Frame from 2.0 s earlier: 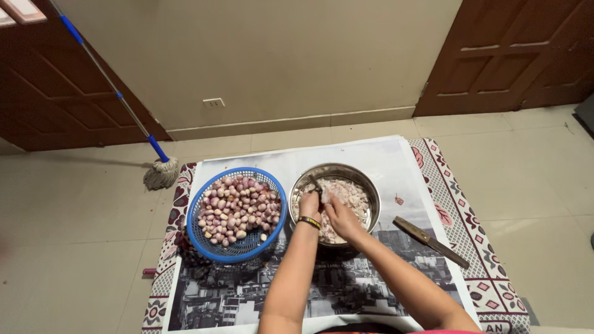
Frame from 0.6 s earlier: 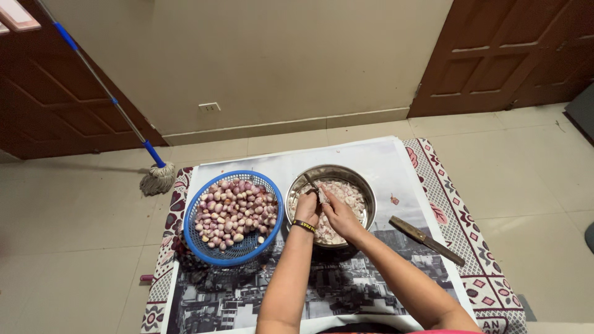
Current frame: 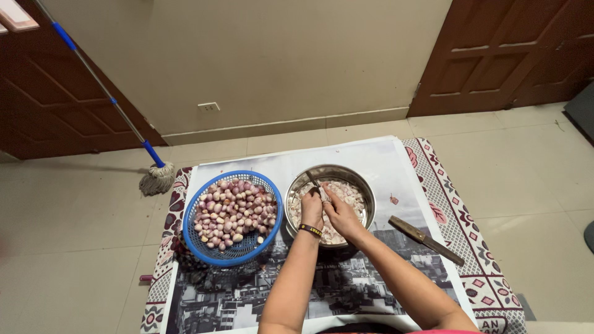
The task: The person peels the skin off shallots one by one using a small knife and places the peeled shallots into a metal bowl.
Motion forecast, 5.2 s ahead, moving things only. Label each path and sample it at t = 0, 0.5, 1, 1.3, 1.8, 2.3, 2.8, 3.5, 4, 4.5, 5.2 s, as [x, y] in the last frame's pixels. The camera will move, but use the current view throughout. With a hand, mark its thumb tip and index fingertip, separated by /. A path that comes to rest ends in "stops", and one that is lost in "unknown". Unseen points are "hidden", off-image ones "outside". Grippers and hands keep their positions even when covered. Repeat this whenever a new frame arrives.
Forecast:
small dark-bladed knife: [321, 191] [325, 191] [333, 196] [332, 196] [331, 195] [339, 196] [334, 194] [340, 197] [338, 197] [340, 204] [345, 207]
small purple shallot: [316, 194] [322, 192] [321, 189] [322, 189] [324, 188] [322, 189] [326, 186] [323, 188] [329, 188] hidden hidden
left hand: [317, 190]/[324, 185] [319, 192]/[323, 192] [319, 186]/[322, 188] [321, 186]/[324, 187] [322, 187]/[326, 191] [321, 185]/[325, 189] [325, 183]/[329, 188] [323, 183]/[326, 189] [329, 185]/[331, 192] [322, 199]/[320, 204] [264, 209]/[265, 204]
right hand: [324, 202]/[325, 186] [331, 198]/[329, 190] [338, 191]/[339, 214] [337, 193]/[334, 202] [335, 194]/[331, 193] [343, 192]/[344, 210] [338, 191]/[333, 189] [345, 191]/[347, 210] [344, 191]/[338, 197] [341, 198]/[340, 208] [345, 200]/[343, 207]

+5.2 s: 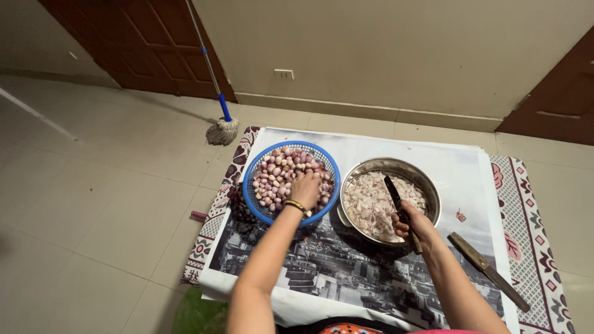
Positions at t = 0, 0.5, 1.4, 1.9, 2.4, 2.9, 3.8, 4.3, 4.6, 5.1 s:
small dark-bladed knife: [400, 209] [395, 211] [391, 199] [389, 196] [387, 197] [392, 195] [385, 197] [385, 197] [387, 193] [382, 196]
small purple shallot: [310, 174] [322, 178] [383, 196] [380, 193] [376, 192] [383, 192] [373, 191] stops
left hand: [317, 187]/[319, 182] [323, 180]/[323, 178] [382, 194]/[383, 197] [381, 190]/[384, 195] [378, 188]/[381, 190] [381, 190]/[384, 194] [374, 186]/[380, 186] [374, 186]/[380, 188] [376, 188]/[381, 191] [372, 185]/[378, 188]
right hand: [403, 202]/[398, 208] [398, 204]/[394, 217] [393, 204]/[394, 193] [390, 204]/[396, 190] [388, 208]/[391, 194] [392, 200]/[397, 189] [384, 211]/[390, 192] [383, 206]/[390, 187] [386, 202]/[396, 183] [383, 210]/[389, 193]

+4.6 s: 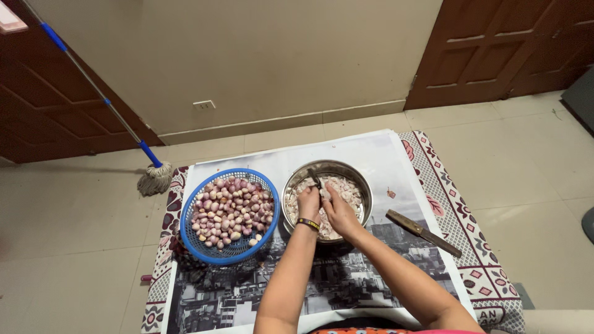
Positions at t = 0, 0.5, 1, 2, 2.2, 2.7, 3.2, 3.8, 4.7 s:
small dark-bladed knife: [322, 190] [320, 193] [318, 196] [331, 201] [328, 198] [320, 197] [321, 195] [321, 198] [323, 193]
right hand: [323, 198]/[326, 179] [324, 206]/[325, 189] [323, 204]/[321, 190] [332, 193]/[334, 214] [330, 196]/[330, 205] [321, 207]/[324, 188] [322, 207]/[327, 191] stops

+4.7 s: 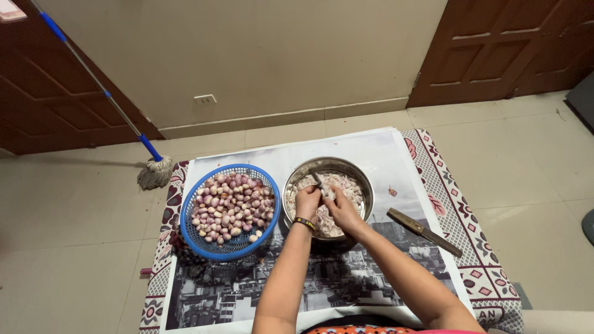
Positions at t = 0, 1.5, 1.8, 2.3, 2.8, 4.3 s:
small dark-bladed knife: [325, 190] [346, 198] [340, 203] [321, 198] [324, 196] [324, 189]
small purple shallot: hidden hidden [233, 205] [299, 187] [316, 189] [318, 188]
left hand: [320, 189]/[324, 188] [242, 206]/[243, 207] [242, 214]/[240, 211] [293, 185]/[298, 185] [315, 189]/[318, 186] [317, 188]/[319, 187]
right hand: [326, 199]/[331, 186] [344, 189]/[341, 198] [342, 196]/[337, 201] [325, 203]/[320, 202] [325, 208]/[326, 187] [326, 201]/[329, 187]

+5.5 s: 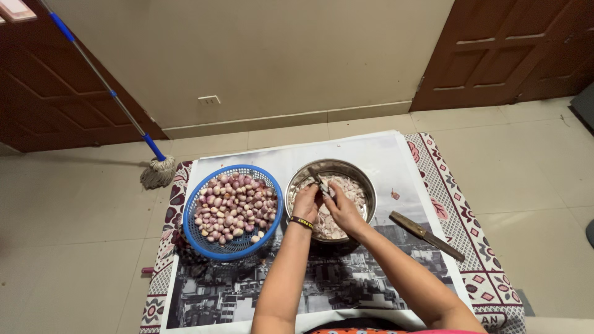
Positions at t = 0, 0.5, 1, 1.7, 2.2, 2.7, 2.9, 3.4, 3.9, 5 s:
small dark-bladed knife: [325, 188] [329, 184] [327, 185] [327, 185] [323, 187] [323, 187] [325, 185] [323, 187] [327, 184] [349, 201]
left hand: [318, 184]/[319, 183] [321, 186]/[323, 185] [319, 183]/[321, 182] [321, 185]/[324, 182] [317, 181]/[319, 179] [317, 180]/[320, 179] [318, 182]/[322, 179] [318, 183]/[320, 180] [322, 184]/[323, 184] [255, 199]/[256, 201]
right hand: [327, 200]/[332, 184] [329, 192]/[334, 182] [326, 194]/[331, 179] [326, 192]/[333, 178] [326, 199]/[330, 179] [326, 198]/[331, 180] [324, 194]/[330, 176] [323, 196]/[327, 175] [327, 191]/[331, 180] [346, 195]/[342, 187]

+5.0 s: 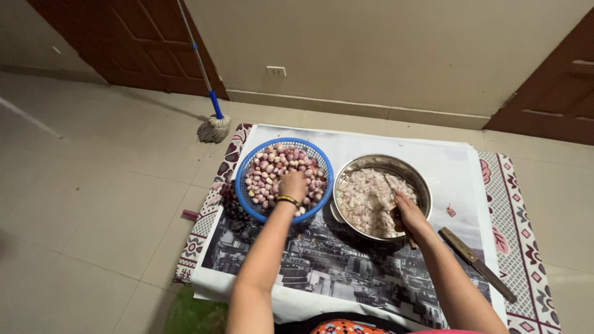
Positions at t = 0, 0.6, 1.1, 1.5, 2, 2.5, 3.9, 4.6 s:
small dark-bladed knife: [398, 206] [392, 205] [380, 190] [389, 189] [386, 188] [382, 187] [382, 188] [384, 183]
small purple shallot: [296, 173] [311, 177] [370, 185] [381, 189] [377, 186] [371, 183] stops
left hand: [304, 177]/[303, 179] [310, 178]/[310, 176] [370, 182]/[372, 182] [377, 191]/[377, 189] [375, 186]/[376, 184] [372, 180]/[374, 179] [370, 174]/[373, 173] [373, 176]/[377, 177]
right hand: [397, 199]/[394, 190] [393, 200]/[388, 189] [377, 202]/[385, 184] [388, 196]/[392, 183] [385, 198]/[388, 188] [381, 198]/[389, 183] [380, 196]/[387, 180] [384, 193]/[391, 175]

